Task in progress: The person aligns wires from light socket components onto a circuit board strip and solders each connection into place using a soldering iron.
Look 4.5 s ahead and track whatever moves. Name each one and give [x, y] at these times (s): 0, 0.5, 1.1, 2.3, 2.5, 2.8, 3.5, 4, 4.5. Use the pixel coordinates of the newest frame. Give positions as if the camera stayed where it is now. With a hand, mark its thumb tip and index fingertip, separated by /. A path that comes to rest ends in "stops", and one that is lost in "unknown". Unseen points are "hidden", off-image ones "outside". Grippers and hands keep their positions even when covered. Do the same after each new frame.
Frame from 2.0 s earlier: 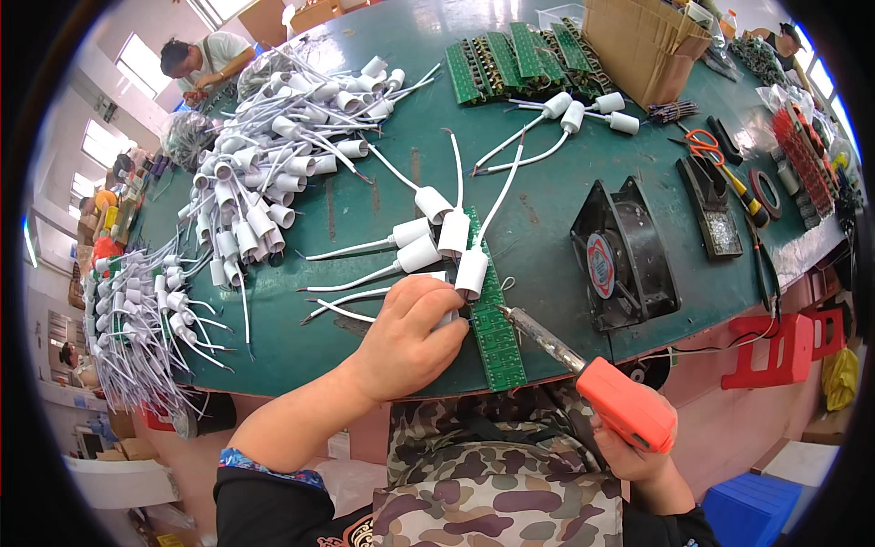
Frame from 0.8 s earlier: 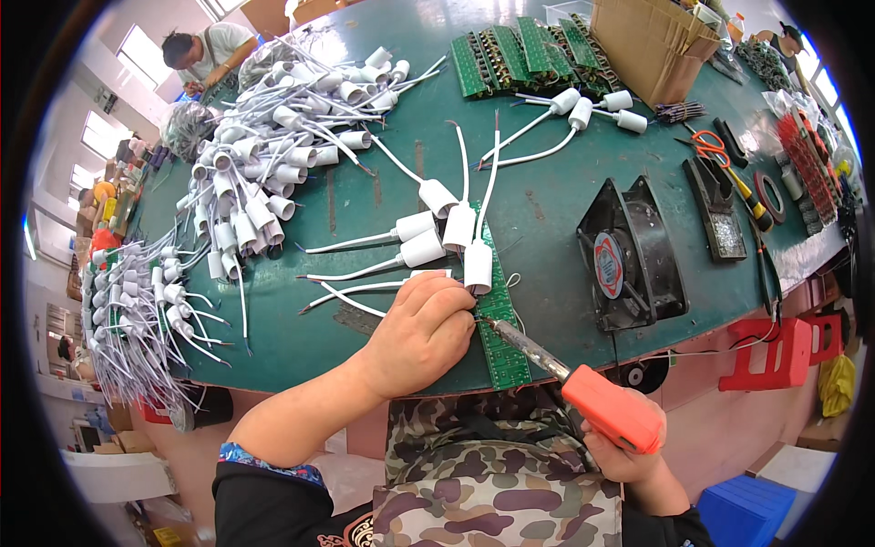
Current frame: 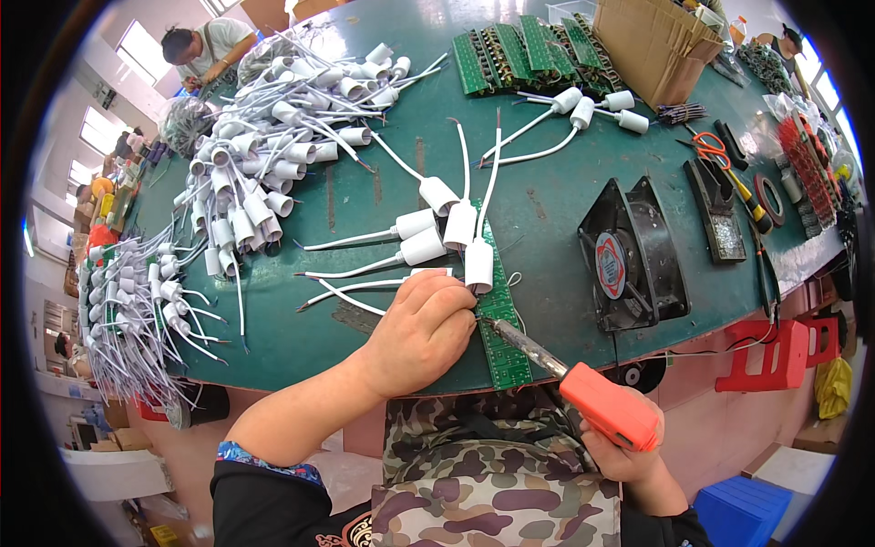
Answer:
orange soldering gun: [593, 395] [593, 397] [631, 394] [651, 381] [657, 381] [648, 379] [660, 369] [656, 368] [632, 403]
white light socket with wire: hidden hidden hidden hidden hidden hidden [286, 224] [334, 264] [416, 326]
left hand: [463, 326]/[469, 321] [464, 330]/[469, 320] [465, 329]/[469, 320] [429, 296]/[448, 275] [331, 246]/[339, 230] [228, 241]/[242, 212] [279, 220]/[294, 201] [419, 317]/[426, 285] [438, 329]/[441, 314]
right hand: [572, 442]/[600, 395] [574, 438]/[599, 392] [604, 433]/[608, 423] [640, 422]/[640, 388] [638, 422]/[640, 389] [634, 420]/[640, 383] [579, 385]/[577, 343] [607, 396]/[604, 362] [604, 444]/[609, 432]

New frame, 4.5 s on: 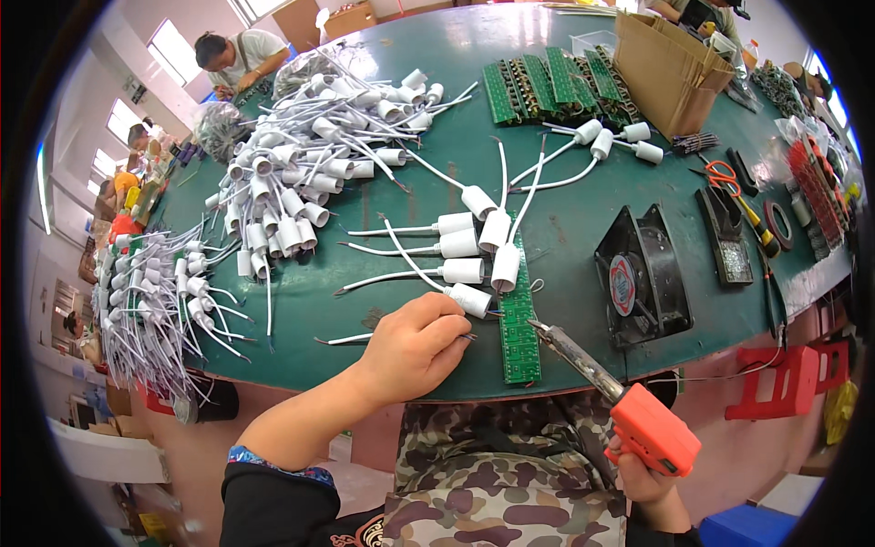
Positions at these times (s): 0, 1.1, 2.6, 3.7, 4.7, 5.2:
orange soldering gun: [640, 417] [610, 408] [623, 411] [620, 412] [611, 414] [602, 413]
white light socket with wire: [440, 336] hidden hidden [474, 327] hidden hidden
left hand: [460, 341]/[465, 326] [479, 343]/[492, 331] [481, 340]/[493, 332] [472, 351]/[483, 343] [484, 339]/[488, 334] [484, 339]/[488, 335]
right hand: [612, 456]/[616, 445] [589, 451]/[612, 409] [593, 454]/[620, 414] [592, 456]/[624, 410] [585, 456]/[616, 412] [582, 451]/[610, 410]

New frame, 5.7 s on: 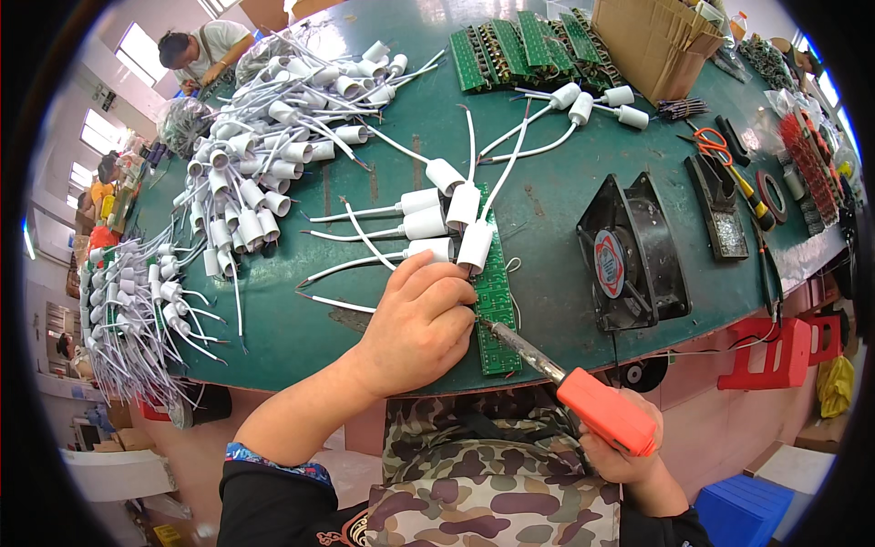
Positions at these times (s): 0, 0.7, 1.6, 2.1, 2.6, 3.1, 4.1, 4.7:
orange soldering gun: [591, 401] [615, 400] [669, 396] [721, 374] [838, 345] hidden hidden [716, 395]
white light socket with wire: hidden hidden [469, 307] [497, 287] stops
left hand: [460, 327]/[463, 323] [460, 326]/[464, 322] [458, 325]/[485, 309] [591, 434]/[628, 385] [687, 443]/[727, 389] [762, 473]/[794, 435] [740, 474]/[770, 428] [599, 467]/[610, 432]
right hand: [571, 439]/[599, 399] [584, 449]/[612, 402] [630, 438]/[634, 420] [696, 446]/[708, 358] [448, 532]/[435, 513] [307, 478]/[284, 464] outside [658, 471]/[666, 371]

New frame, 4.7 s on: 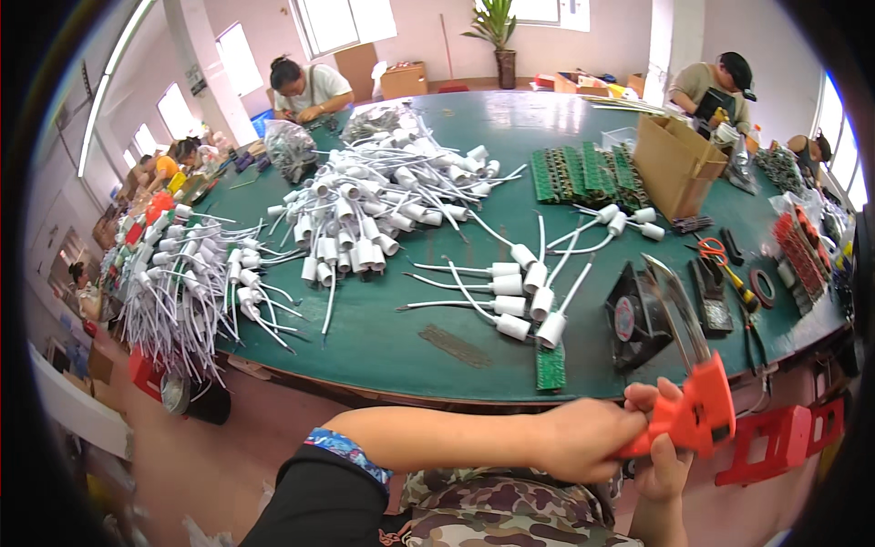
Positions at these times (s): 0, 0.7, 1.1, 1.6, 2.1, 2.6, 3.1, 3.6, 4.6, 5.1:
orange soldering gun: [697, 397] [670, 392] [663, 404] [641, 429] [640, 425] [628, 438] [625, 444] [625, 444] [613, 442] [611, 441]
white light socket with wire: hidden [368, 262] [445, 328] [491, 346] [499, 361] [502, 366] stops
left hand: [612, 468]/[621, 438] [353, 264]/[375, 256] [457, 350]/[472, 327] [505, 362]/[507, 350] [515, 371]/[521, 361] [517, 374]/[526, 361] [517, 373]/[524, 363] [514, 372]/[520, 364] [519, 375]/[527, 366] [517, 376]/[527, 367]
right hand: [659, 442]/[660, 384] [645, 427]/[641, 384] [636, 444]/[630, 397] [610, 465]/[611, 434] [620, 468]/[617, 436] [607, 473]/[606, 451] [604, 481]/[611, 443] [603, 481]/[609, 443] [595, 478]/[611, 433] [594, 475]/[609, 432]

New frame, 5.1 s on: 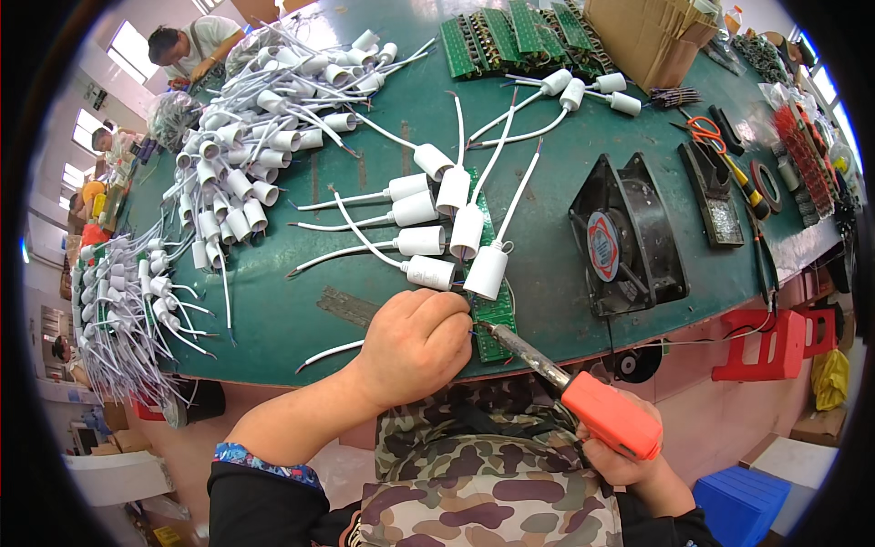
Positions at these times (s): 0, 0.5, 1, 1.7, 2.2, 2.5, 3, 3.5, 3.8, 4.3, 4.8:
orange soldering gun: [596, 405] [618, 406] [619, 407] [619, 406] [606, 407] [598, 408] [596, 411] [615, 411] [617, 411] [647, 399] [664, 381]
white light socket with wire: [433, 330] [435, 329] [434, 329] [432, 328] [433, 331] [432, 331] [433, 330] [433, 330] [434, 330] [424, 319] [443, 302]
left hand: [457, 332]/[465, 324] [459, 334]/[464, 326] [459, 334]/[464, 325] [456, 341]/[460, 330] [461, 334]/[461, 326] [462, 334]/[461, 326] [462, 333]/[460, 327] [461, 331]/[463, 328] [462, 333]/[460, 327] [438, 336]/[450, 315] [404, 310]/[402, 286]
right hand: [577, 445]/[592, 397] [589, 455]/[600, 409] [592, 449]/[607, 398] [595, 446]/[607, 398] [586, 449]/[598, 399] [579, 449]/[595, 401] [579, 447]/[593, 402] [599, 445]/[601, 421] [598, 448]/[610, 409] [623, 450]/[627, 423] [630, 423]/[631, 374]

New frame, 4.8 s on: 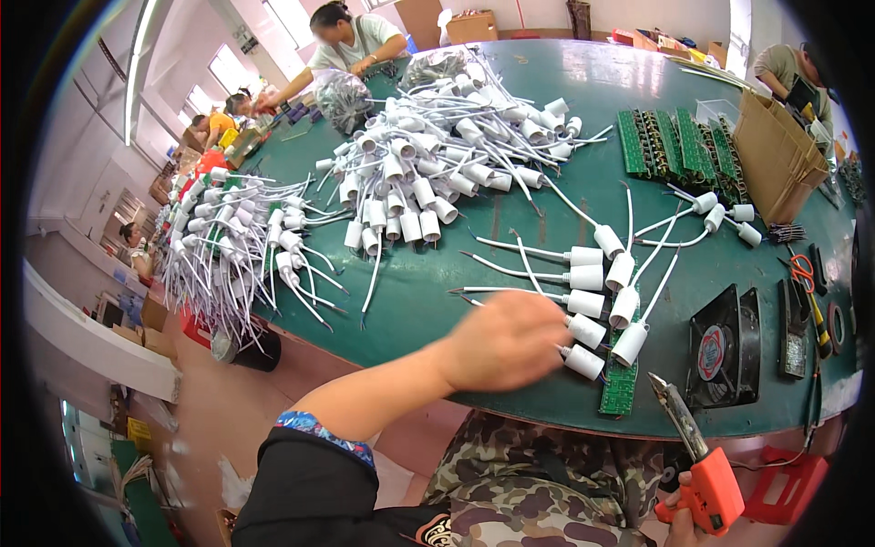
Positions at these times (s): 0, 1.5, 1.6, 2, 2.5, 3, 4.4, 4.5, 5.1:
orange soldering gun: [710, 477] [669, 498] [668, 498] [668, 493] [658, 493] [652, 493] [664, 498] [663, 498] [656, 496]
white light socket with wire: hidden [551, 377] [551, 378] [569, 384] [571, 385] [571, 384] [575, 383] [576, 383] [568, 387]
left hand: [549, 356]/[562, 337] [569, 392]/[573, 380] [569, 392]/[573, 382] [573, 401]/[588, 396] stops
right hand: [671, 506]/[686, 466] [635, 529]/[656, 498] [634, 530]/[656, 498] [635, 524]/[663, 491] [639, 518]/[643, 504] [636, 514]/[639, 504] [645, 520]/[648, 510] stops

